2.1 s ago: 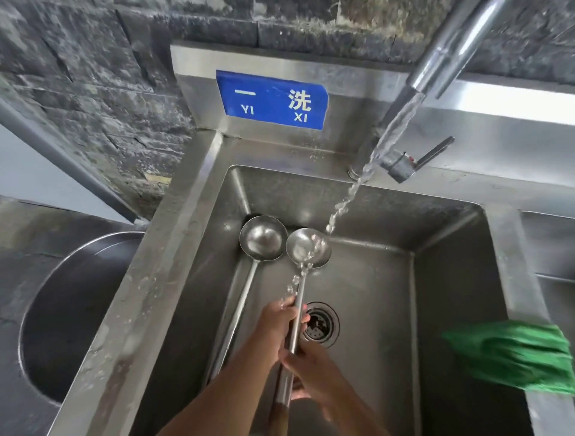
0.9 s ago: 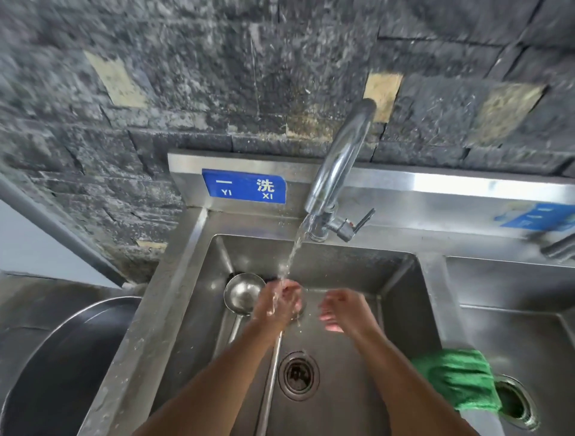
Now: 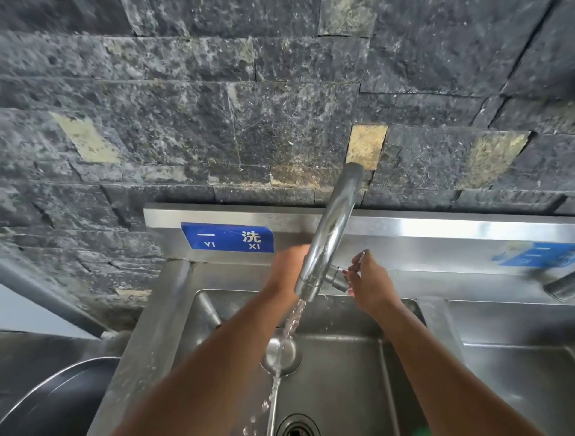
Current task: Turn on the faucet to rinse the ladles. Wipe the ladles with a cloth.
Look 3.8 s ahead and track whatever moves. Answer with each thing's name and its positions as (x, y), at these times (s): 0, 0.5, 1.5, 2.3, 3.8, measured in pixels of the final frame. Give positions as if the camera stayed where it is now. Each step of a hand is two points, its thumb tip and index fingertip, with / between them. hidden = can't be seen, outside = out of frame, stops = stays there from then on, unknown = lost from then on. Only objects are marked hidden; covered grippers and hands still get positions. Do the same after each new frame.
steel ladle with dark wooden handle: (212, 435) (212, 435) (212, 435) outside outside
left hand: (316, 262)/(315, 257) (317, 263)/(319, 260) outside (226, 432)/(214, 409) outside
right hand: (350, 270)/(353, 266) (348, 269)/(356, 265) outside (227, 416)/(223, 421) outside/(297, 425)

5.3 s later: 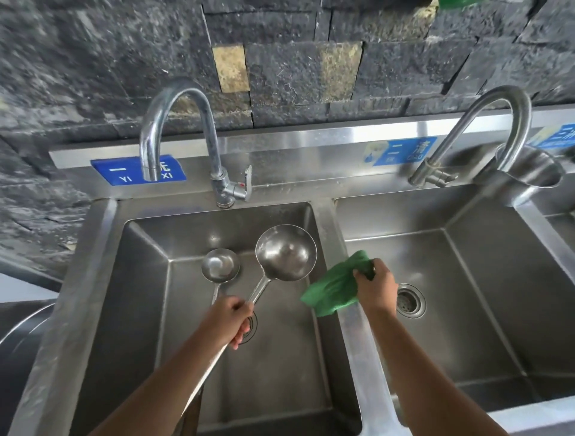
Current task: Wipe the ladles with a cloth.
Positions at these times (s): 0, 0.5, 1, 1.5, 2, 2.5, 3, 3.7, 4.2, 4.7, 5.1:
steel ladle with dark wooden handle: (240, 316) (166, 332) (118, 343) (148, 350) (139, 355) (133, 355) (123, 352) (120, 344) (106, 324) (114, 319) (89, 318)
green cloth: (337, 285) (249, 235) (229, 247) (248, 253) (266, 215) (195, 275) (172, 274) (149, 290) (149, 328) (193, 357) (183, 370)
left hand: (249, 309)/(248, 319) (195, 306)/(193, 314) (151, 326)/(147, 337) (175, 334)/(171, 348) (176, 327)/(173, 339) (168, 316)/(176, 322) (156, 308)/(159, 334) (90, 238)/(125, 241) (71, 232)/(114, 237) (21, 209)/(49, 213) (77, 229)/(92, 256)
right hand: (358, 274)/(362, 274) (230, 242)/(245, 230) (190, 264)/(182, 234) (212, 271)/(195, 243) (239, 260)/(211, 234) (171, 273)/(173, 268) (146, 265)/(151, 268) (91, 280)/(90, 269) (92, 332)/(98, 315) (151, 371)/(150, 342) (144, 377)/(146, 356)

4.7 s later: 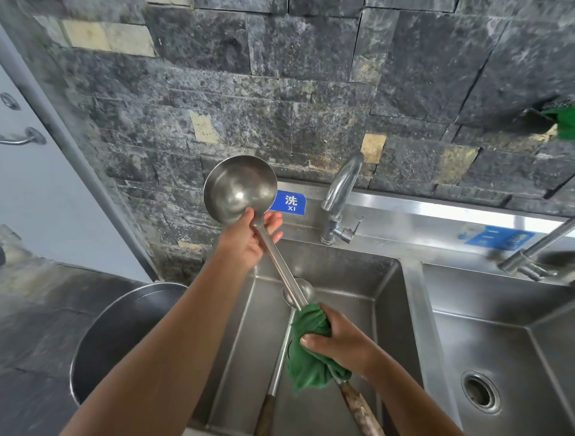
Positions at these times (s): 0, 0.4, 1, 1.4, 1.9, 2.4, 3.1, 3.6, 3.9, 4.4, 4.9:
steel ladle with dark wooden handle: (295, 292) (293, 284) (259, 297) (276, 317) (275, 341) (262, 313) (247, 312) (244, 316) (242, 318) (241, 328) (240, 330)
green cloth: (312, 349) (303, 356) (404, 242) (338, 244) (336, 282) (298, 314) (261, 303) (249, 327) (248, 326) (256, 337) (265, 342)
left hand: (252, 209)/(271, 215) (282, 228)/(290, 248) (279, 268)/(273, 287) (308, 302)/(292, 316) (303, 332)/(289, 339) (278, 281)/(282, 303) (245, 355)/(251, 358) (251, 326)/(255, 340) (250, 321)/(254, 335) (250, 329)/(252, 344) (244, 341)/(247, 335)
right hand: (303, 339)/(302, 320) (298, 341)/(298, 328) (420, 226)/(421, 220) (328, 250)/(326, 237) (326, 260)/(332, 272) (315, 277)/(281, 295) (267, 281)/(263, 290) (251, 310)/(250, 320) (248, 313)/(248, 319) (250, 329)/(252, 329) (261, 332)/(265, 326)

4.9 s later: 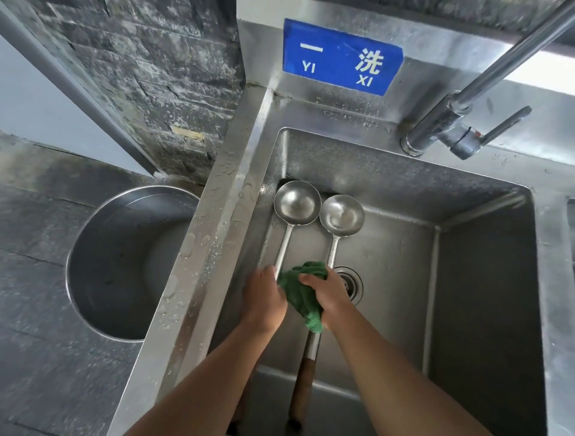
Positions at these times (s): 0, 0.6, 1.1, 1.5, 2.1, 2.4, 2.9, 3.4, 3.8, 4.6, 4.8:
steel ladle with dark wooden handle: (272, 288) (283, 301) stops
steel ladle with light wooden handle: (323, 301) (325, 302) (385, 325) (454, 362) (472, 322) (452, 304) (396, 309) (391, 369) (476, 432) (435, 388) (432, 400)
green cloth: (304, 292) (365, 318) (343, 357) (429, 315) (460, 296) (415, 311) (474, 287) (554, 369) outside (549, 315) (489, 341)
left hand: (274, 286)/(277, 276) (331, 341)/(320, 344) (354, 391)/(359, 397) (402, 431)/(394, 435) (409, 398)/(400, 392) (398, 351)/(389, 330) (340, 348)/(317, 338) (467, 344)/(440, 363) (564, 396)/outside (479, 369)/(456, 407) (473, 401)/outside
right hand: (298, 279)/(302, 269) (372, 305)/(369, 297) (362, 339)/(346, 332) (469, 286)/(455, 288) (509, 264)/(487, 267) (449, 282)/(429, 275) (521, 263)/(499, 259) outside/(572, 317) outside (540, 287)/(531, 249) (515, 306)/(504, 303)

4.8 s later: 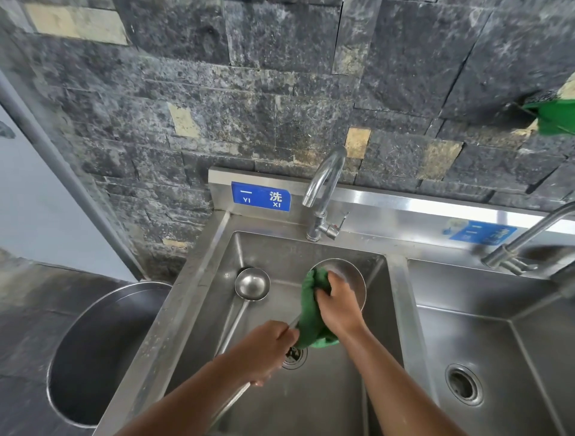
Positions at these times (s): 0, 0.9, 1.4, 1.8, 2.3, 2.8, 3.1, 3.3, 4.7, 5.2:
steel ladle with light wooden handle: (284, 338) (259, 330) (252, 338) (251, 343) (241, 343) (250, 351) (249, 353) (252, 355) (275, 352) (269, 358)
green cloth: (315, 312) (363, 267) (331, 296) (320, 297) (337, 299) (322, 305) (329, 306) (327, 318) (294, 326) (281, 340)
left hand: (296, 329)/(287, 349) (278, 319)/(273, 315) (288, 319)/(271, 328) (288, 325)/(272, 337) (287, 321)/(268, 325) (286, 330)/(269, 339) (280, 337)/(263, 345) (279, 336)/(260, 352) (279, 360)/(278, 364) (277, 351)/(277, 356)
right hand: (321, 291)/(318, 292) (373, 248)/(369, 245) (319, 266)/(318, 274) (290, 302)/(296, 299) (324, 259)/(325, 277) (293, 293)/(299, 294) (316, 270)/(314, 284) (327, 273)/(316, 290) (289, 305)/(288, 312) (272, 336)/(273, 335)

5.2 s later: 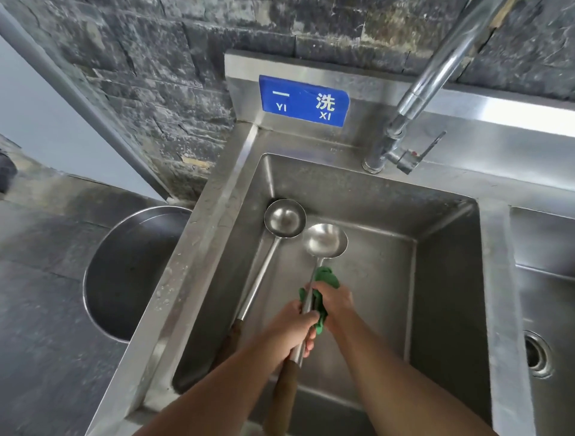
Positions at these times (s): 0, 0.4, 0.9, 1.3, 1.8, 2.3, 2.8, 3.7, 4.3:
steel ladle with light wooden handle: (305, 317) (305, 305) (301, 300) (300, 301) (303, 297) stops
green cloth: (320, 297) (320, 293) (313, 304) (315, 306) (349, 304) (451, 306) (491, 317) (483, 320) (483, 320)
left hand: (316, 314)/(316, 320) (311, 308)/(306, 308) (305, 312)/(300, 307) (303, 316)/(296, 318) (338, 278)/(356, 296) (462, 274)/(447, 284) (467, 303)/(464, 302) (430, 302)/(433, 298) (276, 281)/(271, 268)
right hand: (308, 290)/(310, 289) (308, 283)/(312, 284) (302, 289)/(307, 288) (307, 290)/(310, 290) (376, 274)/(339, 281) (461, 305)/(460, 297) (534, 324)/(535, 312) (570, 323)/(566, 310) (308, 284)/(312, 275)

